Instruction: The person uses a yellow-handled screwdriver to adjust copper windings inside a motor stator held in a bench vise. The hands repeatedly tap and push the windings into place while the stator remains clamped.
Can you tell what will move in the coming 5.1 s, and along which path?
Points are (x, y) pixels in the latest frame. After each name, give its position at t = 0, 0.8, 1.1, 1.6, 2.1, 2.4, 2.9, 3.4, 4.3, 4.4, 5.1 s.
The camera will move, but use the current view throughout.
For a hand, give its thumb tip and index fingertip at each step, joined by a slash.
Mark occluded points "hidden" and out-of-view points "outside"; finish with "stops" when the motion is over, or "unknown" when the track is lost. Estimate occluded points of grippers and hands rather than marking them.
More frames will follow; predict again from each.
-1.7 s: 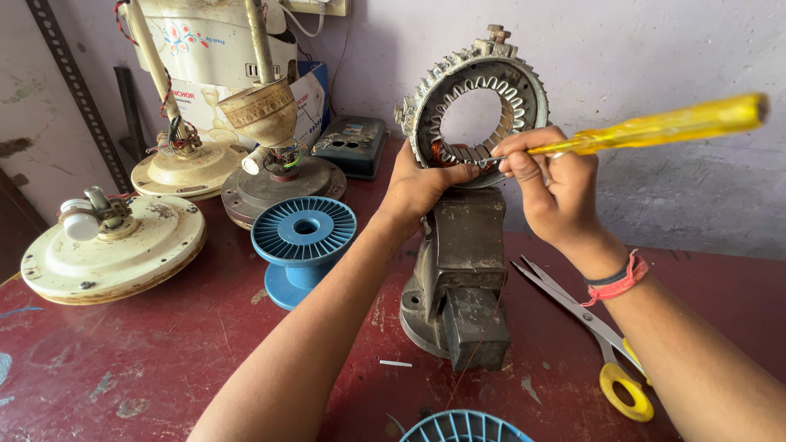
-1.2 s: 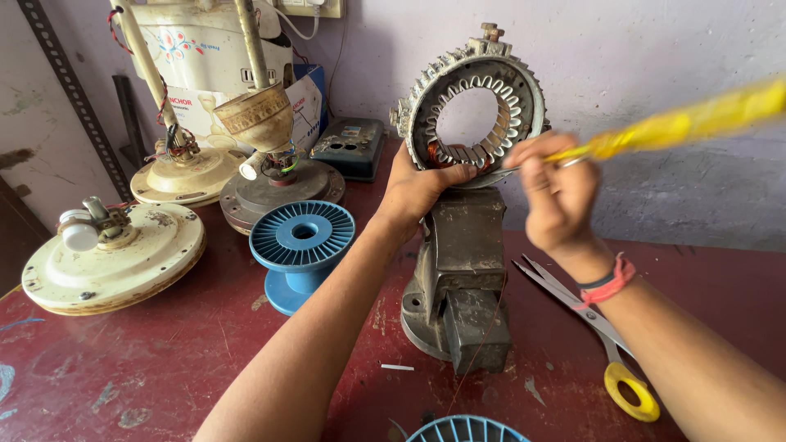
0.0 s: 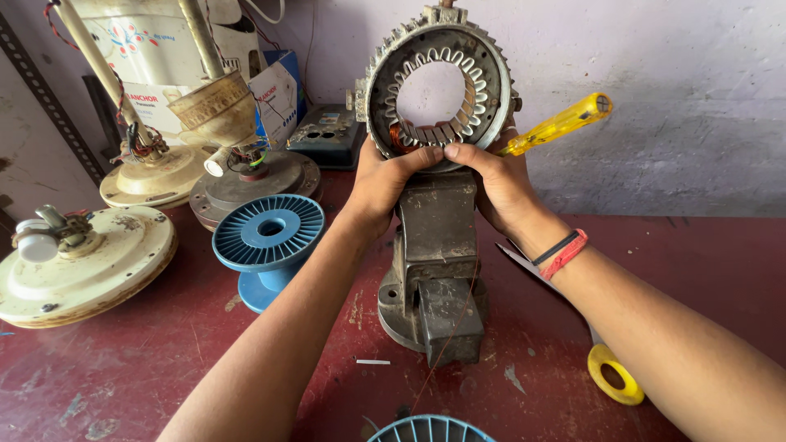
yellow-handled screwdriver: (531, 139) (534, 140) (521, 141) (513, 137) (680, 94) (664, 102) (567, 149) (541, 166) (540, 194) (546, 194) (479, 224)
left hand: (438, 153)/(425, 130) (432, 155)/(421, 129) (416, 153)/(413, 127) (429, 157)/(415, 130) (426, 159)/(414, 133) (413, 165)/(413, 131) (411, 163)/(412, 133) (413, 163)/(414, 136) (428, 157)/(418, 131) stops
right hand: (455, 149)/(459, 119) (458, 155)/(449, 130) (447, 151)/(447, 129) (445, 154)/(448, 132) (624, 40)/(596, 58) (524, 82)/(508, 105) (460, 154)/(459, 148) (453, 158)/(454, 161) (467, 157)/(480, 175) (471, 152)/(482, 169) (431, 171)/(452, 175)

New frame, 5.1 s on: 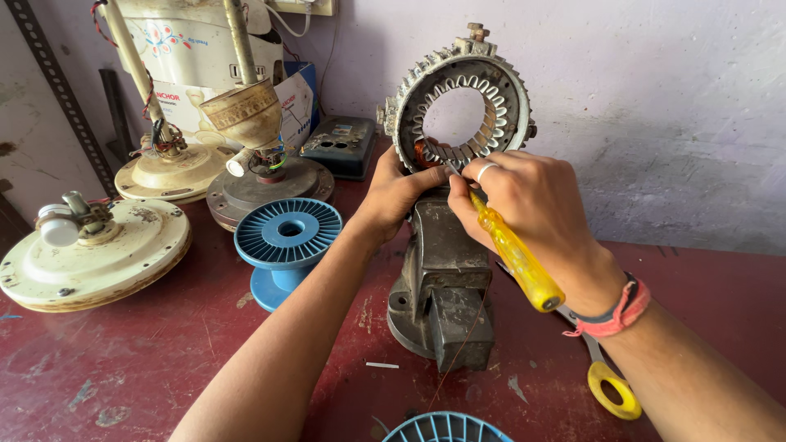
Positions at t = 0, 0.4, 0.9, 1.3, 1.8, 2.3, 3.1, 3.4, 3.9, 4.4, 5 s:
yellow-handled screwdriver: (500, 233) (496, 229) (480, 235) (479, 245) (464, 251) (460, 241) (596, 169) (576, 147) (572, 135) (538, 227) (610, 103)
left hand: (447, 170)/(437, 148) (447, 172)/(440, 152) (447, 175)/(441, 148) (447, 173)/(439, 147) (445, 173)/(436, 147) (444, 178)/(436, 148) (428, 173)/(432, 148) (429, 174)/(435, 150) (430, 173)/(433, 149) (444, 169)/(438, 148) (449, 169)/(421, 134)
right hand: (458, 182)/(477, 187) (448, 182)/(460, 178) (443, 179)/(457, 185) (450, 189)/(466, 197) (440, 197)/(459, 201) (439, 197)/(453, 198) (499, 174)/(494, 161) (488, 157)/(480, 158) (484, 150)/(479, 161) (471, 185)/(476, 190) (500, 141)/(494, 137)

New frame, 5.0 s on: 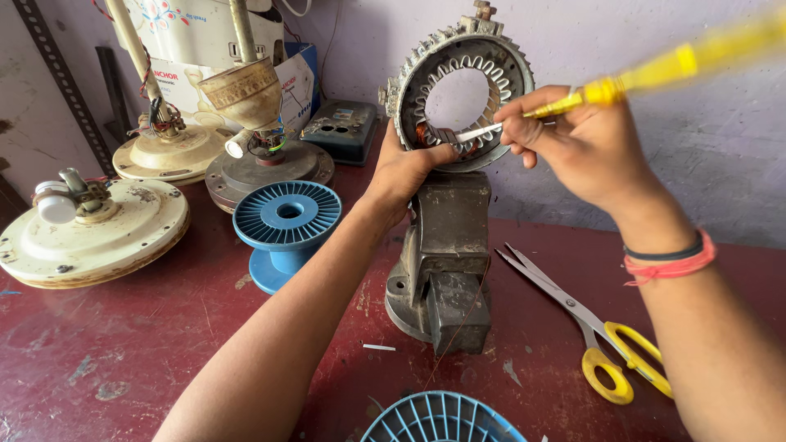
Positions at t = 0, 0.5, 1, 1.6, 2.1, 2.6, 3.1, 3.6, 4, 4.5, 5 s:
yellow-handled screwdriver: (620, 85) (561, 72) (568, 99) (606, 211) (625, 132) (539, 152) (545, 149) (531, 149) (562, 146) (714, 67) (593, 114)
left hand: (452, 153)/(425, 118) (453, 152)/(428, 115) (455, 151)/(429, 119) (461, 157)/(430, 118) (460, 158)/(439, 123) (462, 157)/(443, 125) (460, 155)/(441, 127) (458, 160)/(443, 128) (440, 146)/(441, 119) (425, 138)/(437, 123) (423, 148)/(428, 126)
right hand: (506, 124)/(499, 119) (474, 121)/(488, 126) (479, 125)/(491, 141) (536, 145)/(533, 159) (558, 119)/(579, 97) (474, 160)/(473, 136) (475, 156)/(478, 133) (472, 160)/(478, 134) (512, 131)/(500, 129) (634, 40)/(581, 61) (507, 101)/(488, 143)

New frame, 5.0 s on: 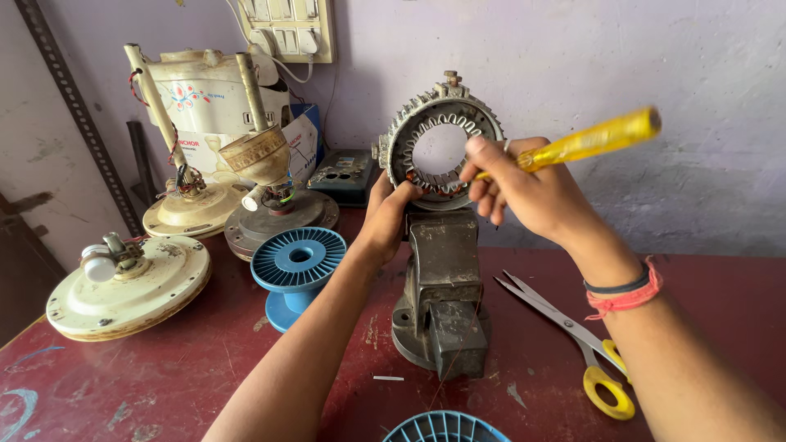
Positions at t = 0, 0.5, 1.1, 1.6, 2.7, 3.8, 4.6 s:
yellow-handled screwdriver: (550, 155) (531, 174) (517, 174) (471, 241) (485, 237) (501, 246) (485, 253)
left hand: (415, 189)/(418, 168) (408, 177)/(413, 158) (402, 179)/(408, 164) (412, 187)/(409, 163) (419, 186)/(415, 164) (421, 189)/(416, 164) (422, 191)/(413, 165)
right hand: (476, 149)/(467, 183) (458, 179)/(452, 175) (451, 184)/(446, 188) (432, 206)/(439, 207) (441, 208)/(444, 203) (452, 211)/(455, 205) (450, 209)/(456, 213)

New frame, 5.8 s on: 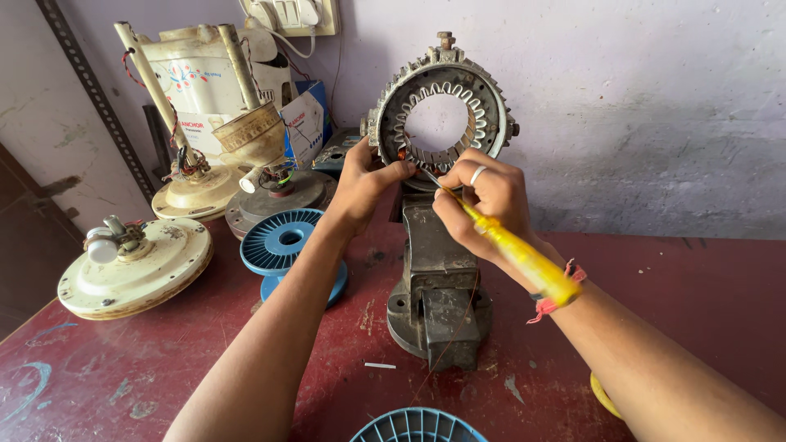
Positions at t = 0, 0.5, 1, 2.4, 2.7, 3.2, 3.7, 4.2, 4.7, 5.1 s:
yellow-handled screwdriver: (496, 233) (524, 177) (524, 158) (517, 153) (501, 185) (522, 158) (483, 209) (514, 180) (498, 196) (468, 218)
right hand: (443, 190)/(448, 190) (445, 160)/(443, 168) (451, 157)/(448, 169) (440, 161)/(436, 169) (429, 172)/(429, 173) (443, 164)/(440, 166) (431, 183)/(435, 178) (439, 157)/(437, 163) (432, 164)/(433, 167) (426, 174)/(430, 166)

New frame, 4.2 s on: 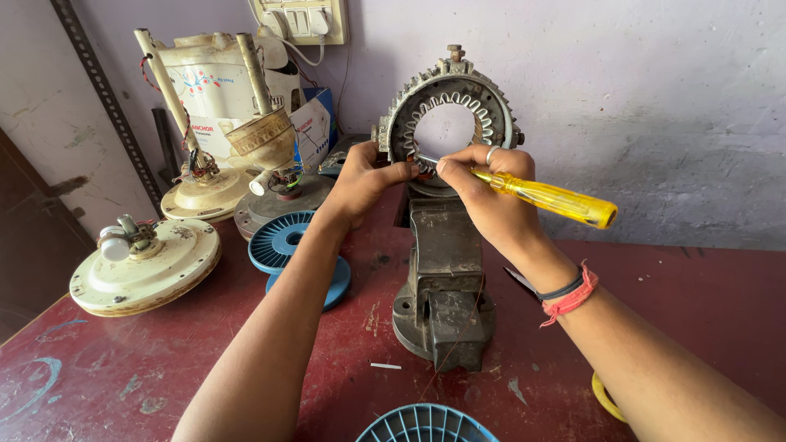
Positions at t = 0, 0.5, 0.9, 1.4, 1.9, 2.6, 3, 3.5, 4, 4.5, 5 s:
yellow-handled screwdriver: (516, 187) (500, 202) (471, 222) (493, 218) (513, 194) (516, 190) (511, 198) (515, 193) (578, 164) (539, 183) (509, 213)
left hand: (415, 168)/(414, 157) (416, 168)/(414, 157) (418, 167)/(417, 156) (422, 167)/(419, 155) (418, 174)/(415, 157) (410, 170)/(418, 155) (413, 163)/(413, 155) (416, 174)/(419, 157) (430, 173)/(424, 144) stops
right hand: (444, 164)/(442, 169) (437, 170)/(438, 173) (432, 180)/(436, 172) (435, 174)/(437, 180) (440, 171)/(437, 183) (443, 171)/(440, 182) (437, 176)/(437, 182) (442, 175)/(442, 180) (484, 148)/(483, 152) (463, 175)/(463, 173) (450, 182)/(455, 182)

